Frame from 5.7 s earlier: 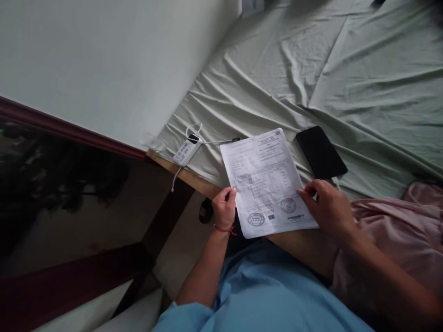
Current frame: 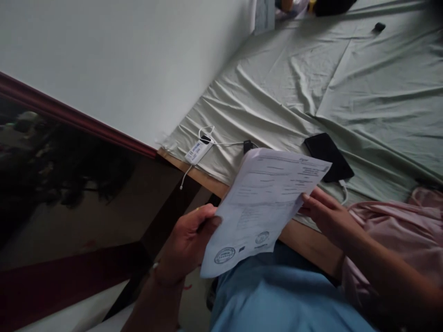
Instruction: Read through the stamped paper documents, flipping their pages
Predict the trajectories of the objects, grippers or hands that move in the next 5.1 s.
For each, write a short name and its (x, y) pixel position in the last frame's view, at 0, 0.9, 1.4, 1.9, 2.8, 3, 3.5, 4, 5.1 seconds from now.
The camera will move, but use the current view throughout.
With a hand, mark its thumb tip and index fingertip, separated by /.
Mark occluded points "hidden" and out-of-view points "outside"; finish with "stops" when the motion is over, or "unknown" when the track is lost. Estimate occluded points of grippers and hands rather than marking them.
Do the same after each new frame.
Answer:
stamped white paper documents: (262, 207) (281, 216) (285, 214) (291, 217) (292, 219) (294, 219) (290, 213) (286, 209) (289, 206)
left hand: (220, 218)/(224, 225) (244, 183)/(252, 180) (248, 180)/(255, 181) (251, 174)/(251, 173) (253, 173)/(252, 171) (251, 175)/(251, 177) (248, 169)/(246, 174) (247, 173)/(247, 176) (238, 172)/(251, 160)

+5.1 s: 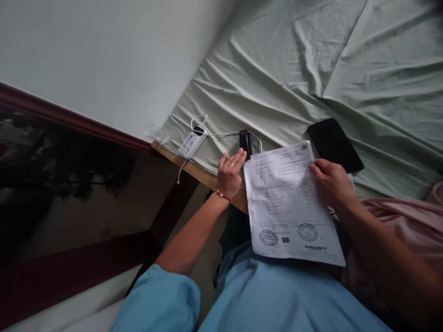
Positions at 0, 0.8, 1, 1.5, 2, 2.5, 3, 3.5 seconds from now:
stamped white paper documents: (289, 203) (286, 196) (284, 194) (274, 182) (278, 181) (271, 175) (277, 176) (279, 178)
left hand: (233, 167)/(247, 153) (239, 188)/(248, 186) (241, 184)/(246, 189) (233, 177)/(237, 185) (236, 179)/(241, 185) (233, 177)/(237, 182) (239, 177)/(241, 185) (241, 179)/(242, 188)
right hand: (310, 167)/(307, 174) (311, 163)/(304, 166) (314, 160)/(307, 166) (304, 166)/(302, 171) (306, 165)/(305, 171) (301, 169)/(301, 173) (304, 168)/(304, 172) (309, 168)/(306, 170)

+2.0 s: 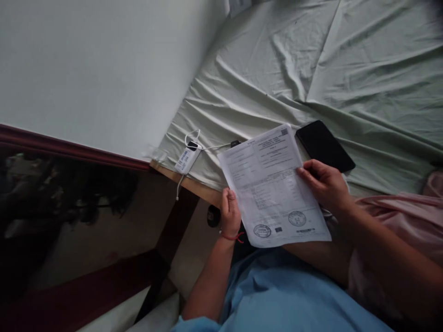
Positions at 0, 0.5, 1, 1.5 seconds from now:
stamped white paper documents: (272, 188) (265, 182) (271, 182) (273, 185)

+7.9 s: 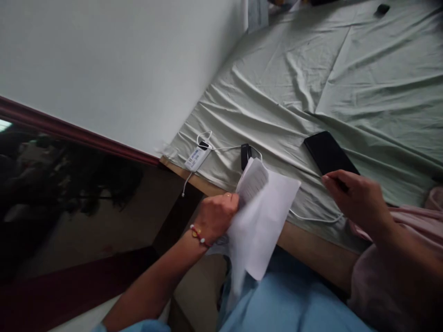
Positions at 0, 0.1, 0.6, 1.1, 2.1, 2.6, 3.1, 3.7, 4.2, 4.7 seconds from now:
stamped white paper documents: (256, 221) (263, 231) (248, 222) (283, 211) (289, 226) (294, 230) (297, 229) (293, 228) (299, 235) (293, 230)
left hand: (231, 202)/(230, 212) (229, 204)/(224, 215) (202, 234)/(204, 249) (241, 201)/(240, 212) (242, 184)/(240, 188) (245, 184)/(246, 177) (244, 181)/(247, 182) (250, 195)/(250, 207) (252, 193)/(252, 200) (248, 179)/(242, 184)
right hand: (323, 178)/(322, 185) (323, 178)/(323, 183) (314, 204)/(301, 176) (308, 187)/(298, 186) (302, 199)/(296, 199) unknown

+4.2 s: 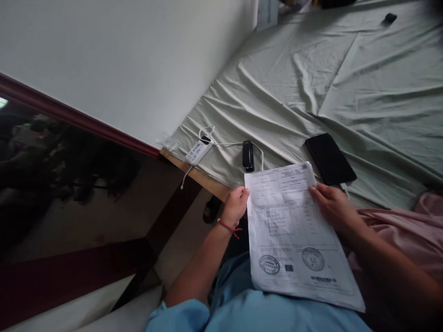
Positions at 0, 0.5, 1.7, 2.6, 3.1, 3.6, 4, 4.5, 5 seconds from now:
stamped white paper documents: (295, 231) (289, 227) (289, 218) (286, 202) (276, 193) (274, 182) (278, 185) stops
left hand: (251, 189)/(250, 196) (248, 175)/(241, 180) (238, 170)/(250, 159) (235, 188)/(248, 191) (239, 187)/(243, 197) (242, 181)/(244, 193) stops
right hand: (304, 189)/(301, 195) (297, 182)/(295, 188) (303, 179)/(302, 189) (308, 175)/(301, 179) (304, 178)/(302, 180) (303, 178)/(305, 180) (304, 179)/(306, 183) (304, 178)/(305, 181) (303, 178)/(308, 180)

